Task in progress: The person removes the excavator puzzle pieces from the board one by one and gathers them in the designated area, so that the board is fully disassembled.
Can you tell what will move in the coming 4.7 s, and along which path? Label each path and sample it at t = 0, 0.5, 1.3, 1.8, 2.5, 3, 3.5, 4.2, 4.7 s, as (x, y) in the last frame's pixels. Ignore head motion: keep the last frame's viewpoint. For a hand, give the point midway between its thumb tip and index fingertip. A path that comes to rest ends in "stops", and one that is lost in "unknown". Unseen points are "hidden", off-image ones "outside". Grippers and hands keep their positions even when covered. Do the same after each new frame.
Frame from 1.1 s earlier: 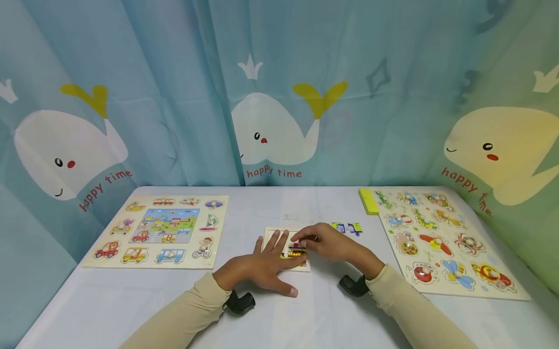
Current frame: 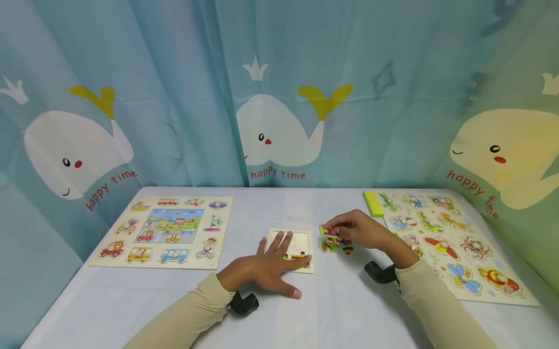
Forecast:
red, yellow and purple jigsaw piece: (332, 236) (344, 236) (360, 245) stops
right hand: (342, 230) (354, 232) (371, 240) (373, 237) (362, 230) (330, 223) (296, 238) (284, 246) (285, 247)

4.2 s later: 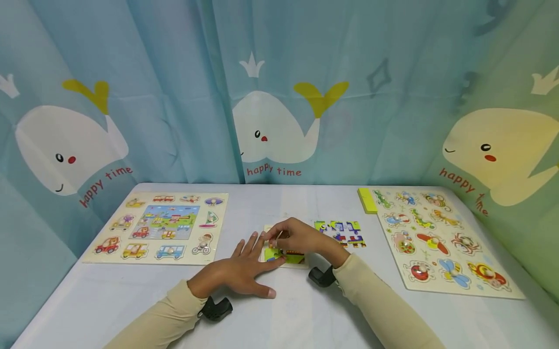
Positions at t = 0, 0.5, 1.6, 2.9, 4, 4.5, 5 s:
green and blue corner jigsaw piece: (272, 254) (268, 249) (308, 243) (323, 257) stops
right hand: (279, 242) (281, 243) (319, 237) (335, 252) (322, 240) (306, 242) (296, 248)

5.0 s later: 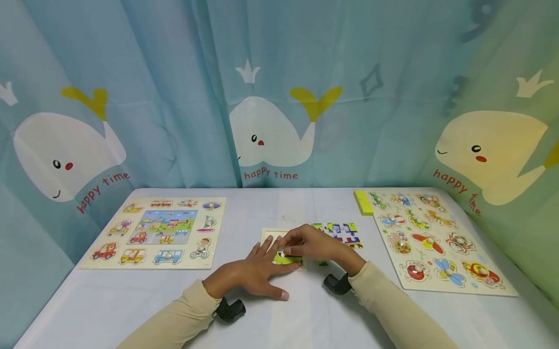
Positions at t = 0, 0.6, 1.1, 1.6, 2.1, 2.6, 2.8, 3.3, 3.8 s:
green edge jigsaw piece with black marks: (282, 258) (281, 258) (291, 251) (313, 249) (328, 249) (341, 253) (341, 256) (340, 259) (339, 260)
right hand: (294, 249) (292, 254) (300, 245) (322, 243) (337, 244) (348, 247) (351, 250) (350, 250) (345, 242)

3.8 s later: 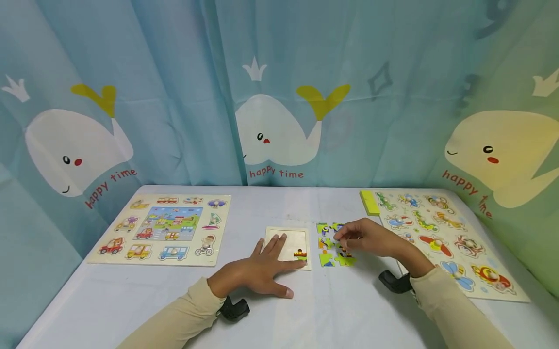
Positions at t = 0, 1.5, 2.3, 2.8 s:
green and orange corner jigsaw piece: (300, 256) (300, 256) (299, 257) (311, 249)
right hand: (351, 243) (311, 248) (311, 251) (320, 241)

